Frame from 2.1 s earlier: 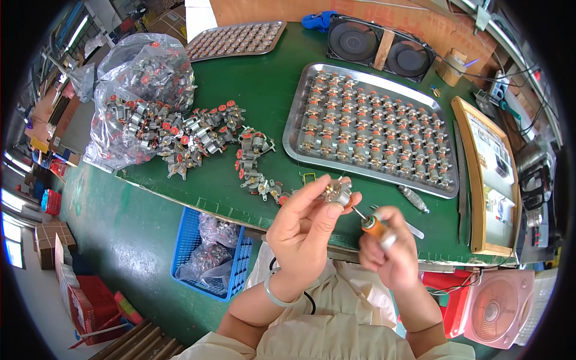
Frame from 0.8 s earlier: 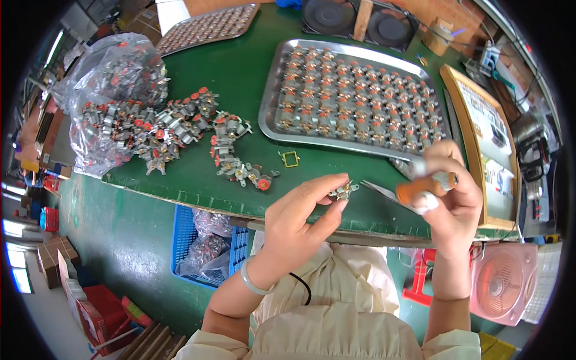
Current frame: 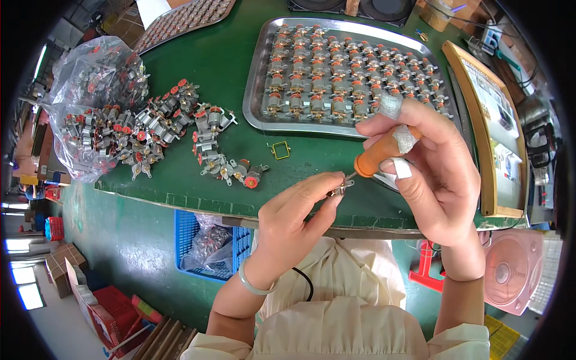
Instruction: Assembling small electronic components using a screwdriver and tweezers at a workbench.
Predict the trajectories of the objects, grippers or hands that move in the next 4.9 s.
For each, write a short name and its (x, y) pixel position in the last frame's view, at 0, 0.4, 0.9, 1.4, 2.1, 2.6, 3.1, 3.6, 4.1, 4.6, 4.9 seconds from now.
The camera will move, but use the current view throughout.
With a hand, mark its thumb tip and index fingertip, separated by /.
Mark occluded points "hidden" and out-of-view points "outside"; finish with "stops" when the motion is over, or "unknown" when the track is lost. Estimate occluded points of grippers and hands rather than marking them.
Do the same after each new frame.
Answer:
orange-handled screwdriver: (378, 153) (381, 145) (372, 141) (368, 133) (366, 125) (361, 122) (372, 128) (365, 129) (392, 143) (416, 169) (421, 174)
small metal component with orange cap: (339, 188) (339, 186) (338, 183) (339, 179) (338, 175) (337, 173) (338, 175) (337, 176) (337, 178) (345, 182) (349, 186)
left hand: (333, 197)/(337, 179) (334, 195)/(334, 175) (334, 193)/(335, 172) (337, 189)/(335, 167) unknown
right hand: (393, 170)/(390, 104) (401, 152)/(392, 94) (377, 145)/(378, 91) (380, 129)/(364, 78) (376, 109)/(368, 72) (369, 111)/(362, 66) (374, 111)/(368, 70) (380, 129)/(360, 74) (388, 118)/(402, 128) (382, 170)/(368, 157) (384, 170)/(376, 154)

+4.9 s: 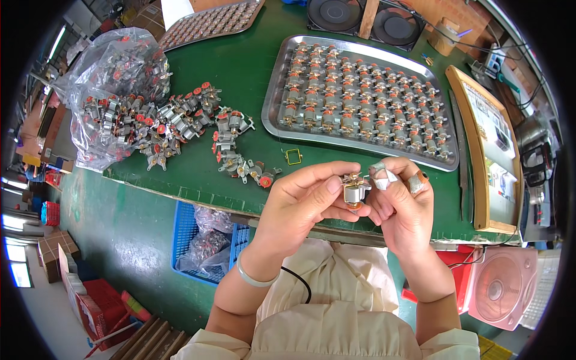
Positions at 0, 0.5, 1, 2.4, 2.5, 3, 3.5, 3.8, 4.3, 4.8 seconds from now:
orange-handled screwdriver: (417, 183) (435, 189) (381, 207) (375, 213) (379, 213) (372, 214) (387, 209) (388, 207) (383, 213) (415, 204)
small metal component with orange cap: (354, 191) (350, 180) (332, 157) (329, 161) (333, 161) (342, 170) (347, 170) (353, 171) (351, 171) (343, 173)
left hand: (335, 179)/(352, 164) (342, 190)/(344, 156) (320, 166)/(323, 137) (320, 170)/(317, 137) (315, 167)/(318, 137) (318, 168)/(328, 154) (326, 170)/(330, 156) (335, 177)/(333, 162) (336, 176)/(335, 161) (323, 165)/(336, 154)
right hand: (384, 178)/(378, 164) (447, 166)/(426, 164) (377, 214)/(385, 199) (396, 187)/(357, 207) (393, 203)/(362, 210) (347, 191)/(365, 176) (353, 195)/(359, 176) (357, 191)/(361, 172) (354, 191)/(370, 172) (388, 193)/(396, 165)

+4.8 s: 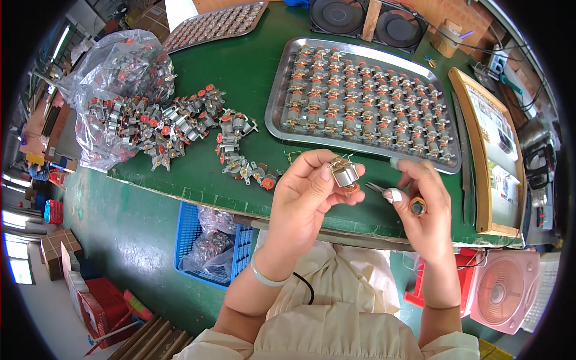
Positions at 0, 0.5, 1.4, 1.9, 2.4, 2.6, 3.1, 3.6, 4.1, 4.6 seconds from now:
orange-handled screwdriver: (418, 207) (414, 201) (382, 211) (381, 212) (383, 204) (383, 203) (424, 192) (432, 189) (409, 209) (405, 227)
small metal component with orange cap: (346, 175) (353, 176) (345, 162) (341, 160) (346, 165) (345, 165) (366, 190) (377, 199) (355, 174) (366, 175)
left hand: (326, 166)/(339, 155) (332, 166)/(346, 158) (323, 159)/(339, 151) (320, 158)/(334, 148) (322, 161)/(336, 148) (323, 161)/(337, 149) (343, 176)/(354, 171) (358, 183)/(368, 180) (335, 172)/(344, 170) (351, 180)/(353, 174)
right hand: (391, 195)/(399, 167) (402, 209)/(407, 179) (393, 216)/(367, 199) (398, 205)/(367, 212) (378, 213)/(387, 189) (377, 210)/(389, 194) (393, 198)/(387, 177) (408, 185)/(402, 173) (406, 203)/(405, 186) (391, 207)/(393, 188)

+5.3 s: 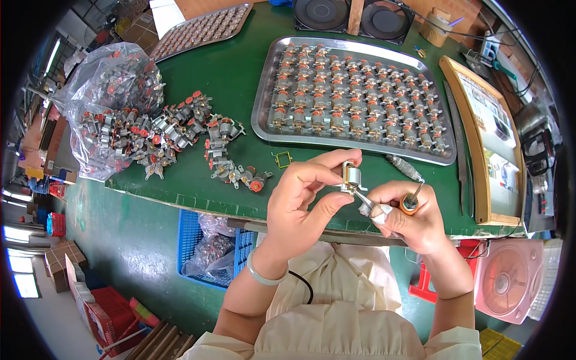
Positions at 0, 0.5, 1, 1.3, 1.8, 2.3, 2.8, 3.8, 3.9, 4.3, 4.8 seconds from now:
orange-handled screwdriver: (409, 203) (410, 202) (386, 205) (385, 189) (366, 51) (360, 47) (275, 182) (295, 182) (298, 199) (308, 167) (295, 178)
small metal component with orange cap: (351, 177) (352, 178) (333, 165) (336, 162) (345, 47) (345, 47) (326, 52) stops
metal tweezers: (365, 200) (365, 202) (361, 189) (367, 188) (377, 184) (377, 184) hidden hidden hidden hidden hidden
small metal component with orange cap: (257, 184) (257, 184) (257, 184) (257, 184) (257, 184) (257, 184) (247, 182) (257, 182) (264, 183) (271, 174) (223, 184)
left hand: (350, 198)/(334, 178) (350, 198)/(337, 177) (336, 187)/(318, 159) (339, 183)/(317, 147) (337, 177)/(304, 128) (298, 207)/(302, 187) (248, 192)/(247, 170) (257, 195)/(245, 163) (265, 195)/(255, 163) (258, 180)/(250, 160) (211, 190)/(209, 176)
right hand: (378, 214)/(368, 206) (376, 215)/(367, 205) (379, 200)/(375, 183) (368, 184)/(361, 161) (365, 56)/(355, 48) (357, 53)/(349, 43) (262, 193)/(279, 175) (275, 184)/(257, 164) (284, 184)/(267, 173) (285, 180)/(289, 170) (308, 173)/(277, 145)

